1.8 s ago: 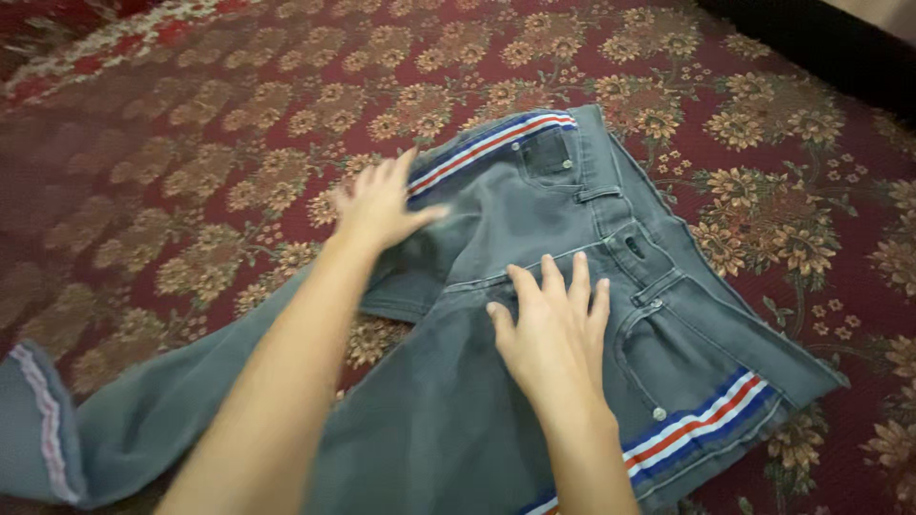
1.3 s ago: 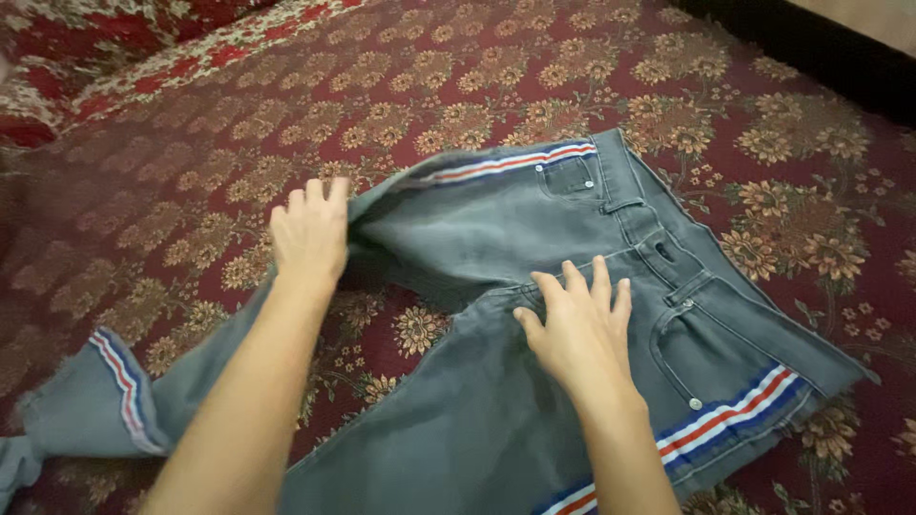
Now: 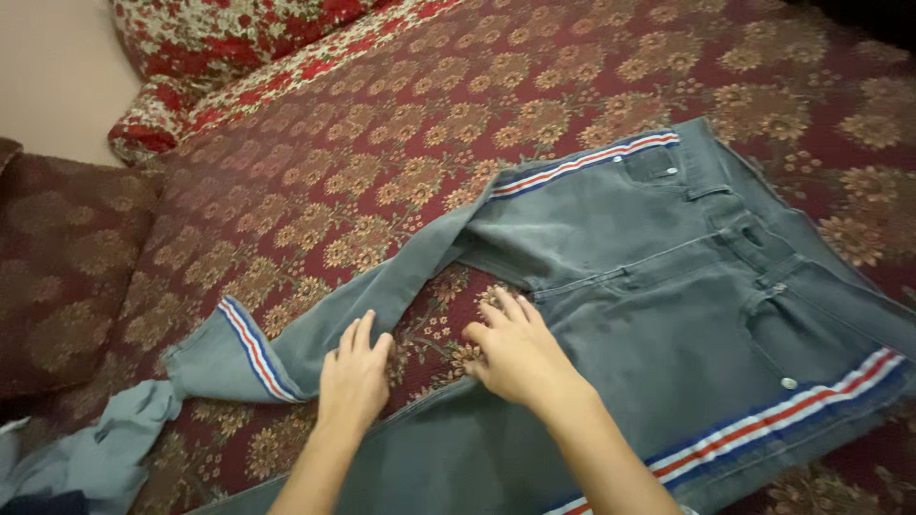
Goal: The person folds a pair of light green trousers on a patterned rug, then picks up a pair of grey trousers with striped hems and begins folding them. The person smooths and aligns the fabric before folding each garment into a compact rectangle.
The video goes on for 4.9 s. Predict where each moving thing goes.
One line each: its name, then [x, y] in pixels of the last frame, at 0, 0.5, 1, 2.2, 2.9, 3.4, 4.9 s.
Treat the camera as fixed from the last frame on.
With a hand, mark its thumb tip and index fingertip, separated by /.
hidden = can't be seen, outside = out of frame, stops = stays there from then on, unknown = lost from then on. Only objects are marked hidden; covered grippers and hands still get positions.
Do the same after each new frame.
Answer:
grey trousers with red, white and blue side stripes: [551, 300] [536, 301] [541, 305] [539, 305] [541, 291] [535, 303] [526, 304]
left hand: [380, 373]/[387, 343] [279, 276]/[248, 226] [464, 295]/[459, 289] [517, 284]/[512, 265] [528, 307]/[525, 258] [530, 327]/[525, 268] [529, 332]/[516, 296]
right hand: [472, 370]/[472, 333] [482, 379]/[482, 344] [477, 366]/[480, 344] [501, 364]/[495, 364] [570, 303]/[559, 263] [553, 309]/[548, 286] [538, 307]/[543, 290]

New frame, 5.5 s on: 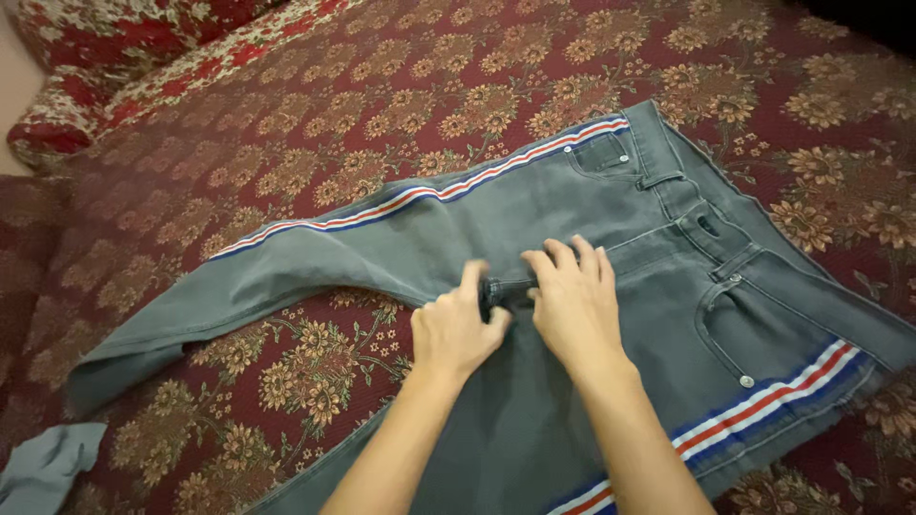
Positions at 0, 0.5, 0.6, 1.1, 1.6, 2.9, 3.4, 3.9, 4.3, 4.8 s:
grey trousers with red, white and blue side stripes: [498, 298] [529, 289] [530, 293] [527, 296] [488, 304] [491, 279] [475, 344] [453, 384] [446, 392] [434, 409]
left hand: [504, 305]/[482, 273] [545, 274]/[533, 251] [559, 277]/[548, 252] [569, 226]/[570, 211] [527, 202]/[499, 142] [532, 325]/[574, 291] [549, 365]/[588, 337] [584, 431]/[624, 400] [587, 456]/[622, 434] [571, 480]/[595, 451]
right hand: [534, 287]/[528, 252] [579, 264]/[587, 218] [578, 261]/[586, 217] [587, 258]/[608, 208] [580, 256]/[595, 215] [711, 252]/[750, 214] [749, 270]/[759, 221] [784, 302]/[795, 257] [796, 317]/[802, 269] [701, 309]/[707, 264]

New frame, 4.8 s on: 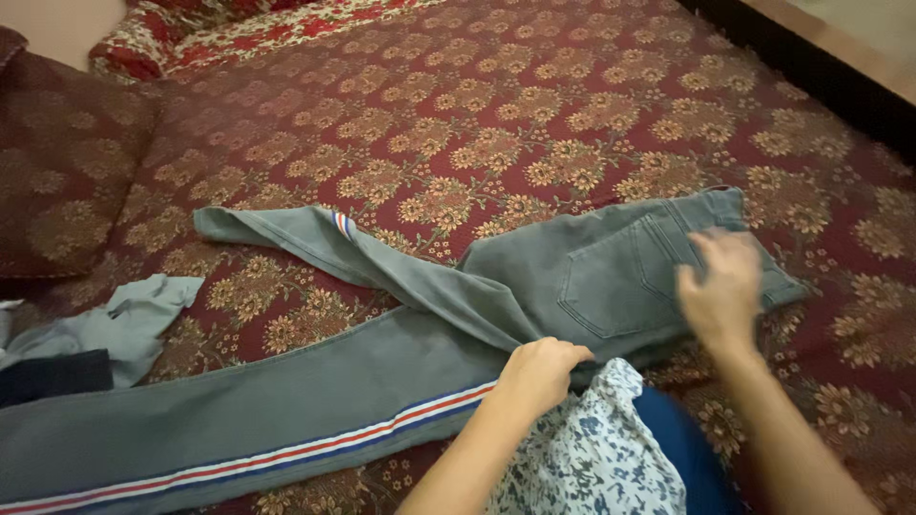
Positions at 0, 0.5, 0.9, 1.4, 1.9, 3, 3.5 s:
grey trousers with red, white and blue side stripes: [479, 300] [497, 311] [485, 307] [448, 329] [422, 349] [423, 358] [423, 368]
left hand: [567, 375]/[588, 357] [479, 355]/[460, 299] [399, 309]/[401, 291] [360, 350]/[365, 342] [363, 433]/[370, 413] [288, 425]/[299, 416] [279, 452]/[292, 448]
right hand: [684, 269]/[695, 236] [512, 256]/[517, 229] [520, 252]/[535, 255] [507, 271]/[498, 252] [456, 313]/[466, 300] [446, 408]/[438, 397] [458, 422]/[448, 418]

